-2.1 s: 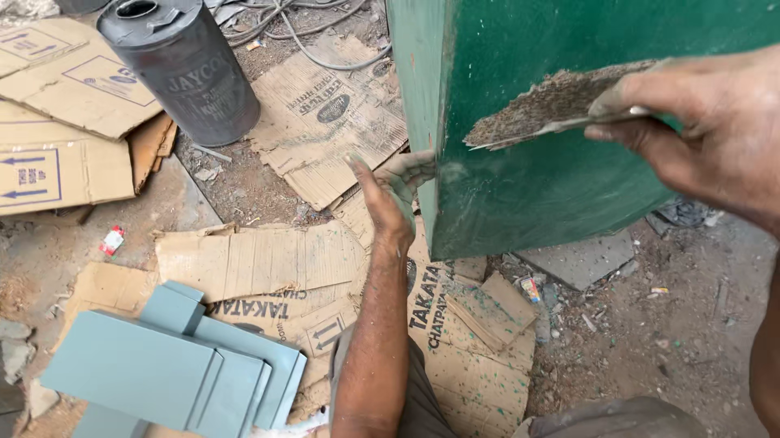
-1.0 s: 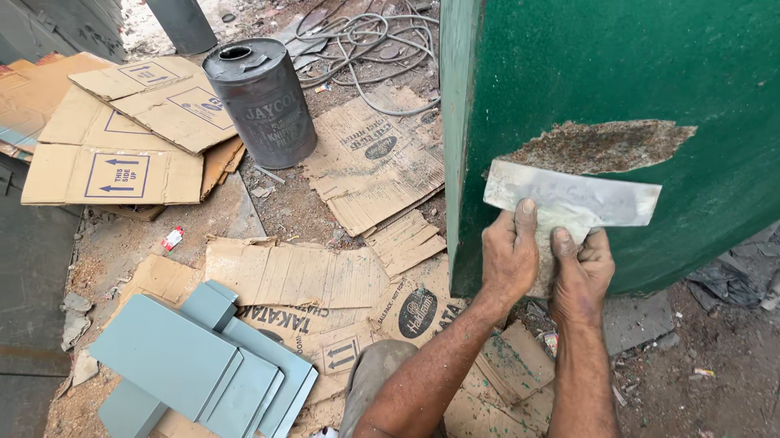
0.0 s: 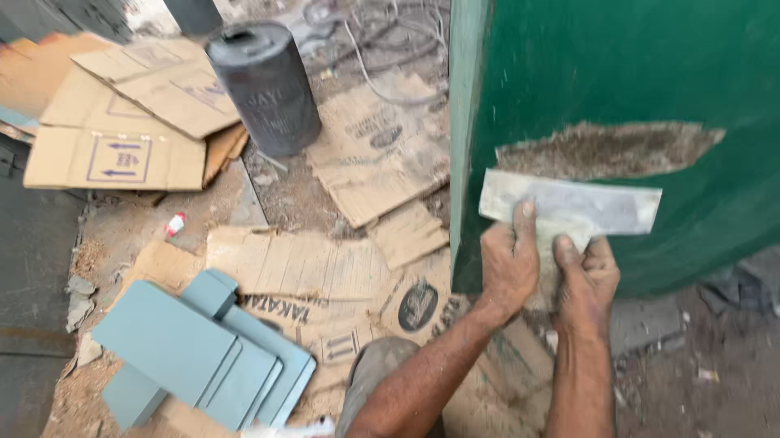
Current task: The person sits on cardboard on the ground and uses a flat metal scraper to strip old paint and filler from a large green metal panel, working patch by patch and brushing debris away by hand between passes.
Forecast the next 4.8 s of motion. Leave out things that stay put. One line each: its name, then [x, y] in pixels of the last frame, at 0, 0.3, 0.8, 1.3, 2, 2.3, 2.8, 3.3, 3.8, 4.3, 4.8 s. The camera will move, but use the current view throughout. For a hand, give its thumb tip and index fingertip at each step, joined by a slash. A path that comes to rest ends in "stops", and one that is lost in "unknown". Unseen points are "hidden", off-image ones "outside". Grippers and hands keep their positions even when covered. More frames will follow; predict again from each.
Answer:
T-shaped flat metal scraper: [567, 221] [521, 245] [527, 234] [529, 241] [501, 186] [522, 187] [539, 173] [546, 157] [603, 85] [744, 182] [678, 167]
left hand: [529, 209]/[533, 242] [509, 233]/[499, 255] [507, 226]/[518, 240] [530, 229]/[501, 242] [522, 190]/[490, 226] [552, 185]/[518, 215] [560, 178]/[529, 202] [542, 177]/[520, 214] [568, 124]/[590, 137] [632, 313]/[627, 279] [641, 142]/[675, 112]
right hand: [547, 241]/[559, 221] [522, 267]/[504, 252] [501, 283]/[495, 269] [508, 273]/[505, 252] [537, 206]/[500, 202] [561, 203]/[525, 190] [581, 194]/[543, 187] [581, 182]/[554, 187] [622, 174]/[613, 163] [761, 215]/[759, 192] [722, 157]/[714, 149]

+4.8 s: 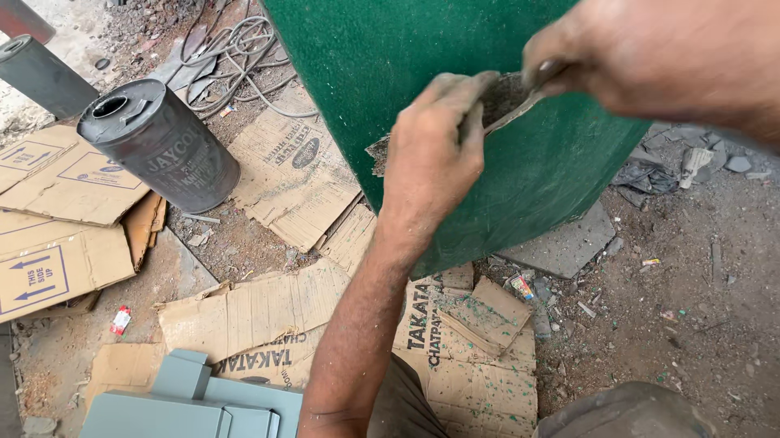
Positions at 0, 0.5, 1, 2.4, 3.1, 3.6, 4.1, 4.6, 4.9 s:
T-shaped flat metal scraper: [526, 102] [518, 109] [600, 63] [512, 85] [592, 144] [478, 201] [634, 80] [582, 81] [605, 75]
left hand: [481, 94]/[494, 60] [361, 167]/[345, 150] [325, 202]/[322, 169] [276, 242]/[290, 191] [279, 235]/[311, 189] [293, 221]/[337, 188] [409, 228]/[381, 211] [416, 214]/[385, 205] [401, 209]/[372, 201]
right hand: [554, 83]/[548, 77] [554, 94]/[549, 84] [558, 105]/[550, 95] [511, 114]/[511, 104] [562, 156]/[562, 144] [534, 183]/[532, 176] [598, 124]/[599, 117] [605, 90]/[610, 78] [609, 88]/[618, 74]

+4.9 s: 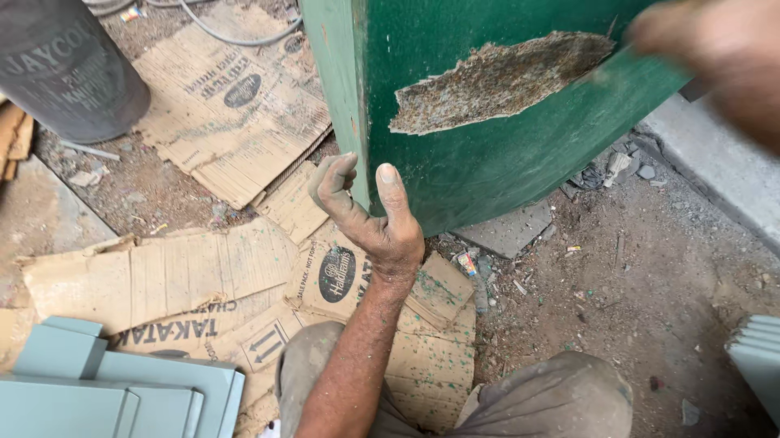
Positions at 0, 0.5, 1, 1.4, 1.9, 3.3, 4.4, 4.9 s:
T-shaped flat metal scraper: [613, 63] [677, 70] [585, 266] [703, 216] [509, 175] [507, 123] [565, 191] [572, 191]
left hand: [386, 172]/[352, 159] [393, 173]/[362, 160] [428, 191]/[408, 179] [532, 144]/[529, 83] [471, 174]/[478, 172] [535, 93]/[505, 113] [451, 193]/[454, 173] [424, 215]/[431, 195]
right hand: [616, 78]/[623, 66] [626, 115]/[633, 102] [618, 253]/[623, 256] [674, 266]/[668, 255] [505, 216]/[486, 208] [488, 160]/[473, 137] [529, 196]/[538, 179] [538, 190]/[538, 178]

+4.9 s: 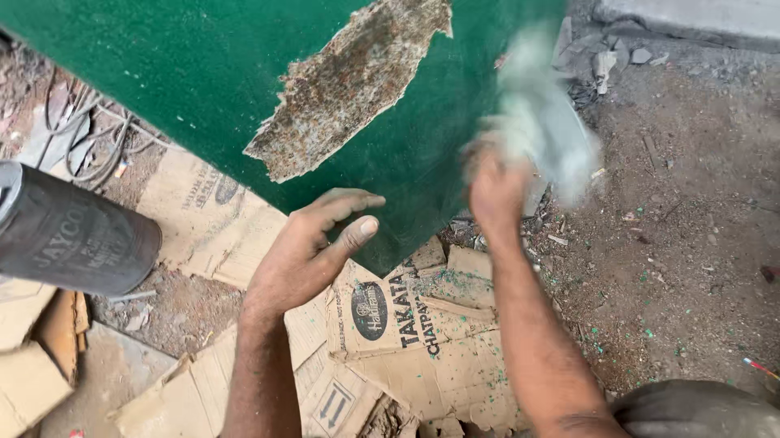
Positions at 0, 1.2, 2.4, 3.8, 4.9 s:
T-shaped flat metal scraper: [536, 124] [617, 149] [518, 258] [480, 298] [533, 172]
left hand: [378, 229]/[383, 204] [400, 207]/[396, 169] [356, 154]/[332, 129] [277, 182]/[222, 150] [267, 175]/[247, 164]
right hand: [502, 141]/[496, 129] [552, 128]/[544, 124] [492, 242]/[480, 214] [410, 286]/[408, 250] [459, 158]/[451, 146]

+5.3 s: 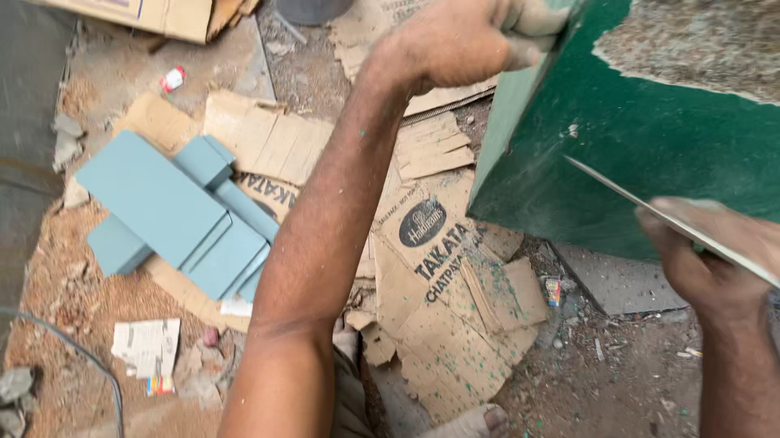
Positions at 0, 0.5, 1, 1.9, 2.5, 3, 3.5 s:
T-shaped flat metal scraper: [682, 227] [730, 229] [736, 250] [676, 192] [688, 225] [596, 198] [631, 182]
left hand: [536, 65]/[540, 37] [505, 51]/[493, 40] [511, 42]/[496, 38] [504, 32]/[485, 40] [512, 26]/[488, 41] [513, 21]/[491, 40] unknown
right hand: [635, 197]/[645, 192] [646, 191]/[654, 196] [648, 210]/[653, 202] [654, 190]/[660, 189] [632, 205]/[630, 196] [612, 207]/[619, 201] [621, 204]/[633, 198]

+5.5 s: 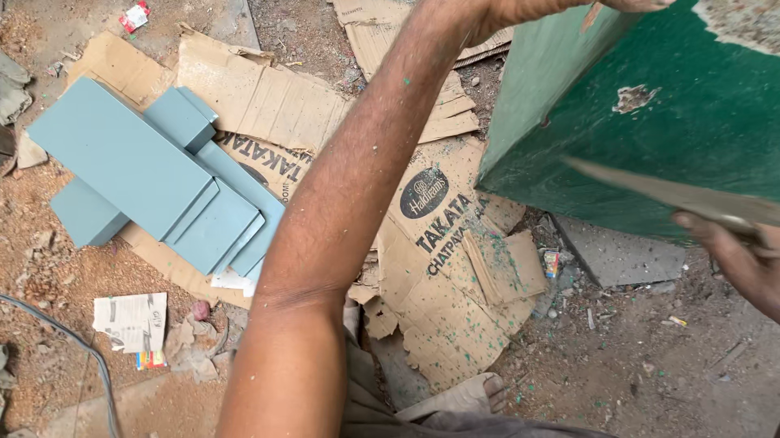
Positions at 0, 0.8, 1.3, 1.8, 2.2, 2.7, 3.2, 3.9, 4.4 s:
T-shaped flat metal scraper: [695, 201] [575, 314] [611, 246] [626, 357] [608, 343] [545, 306] [530, 328] [522, 260] [514, 260]
right hand: [684, 221]/[685, 208] [569, 300]/[562, 292] [575, 241]/[584, 258] [613, 320]/[606, 321] [591, 311]/[580, 304] [541, 280]/[523, 266] [514, 279]/[512, 262] [493, 241]/[484, 230] [486, 235]/[474, 225]

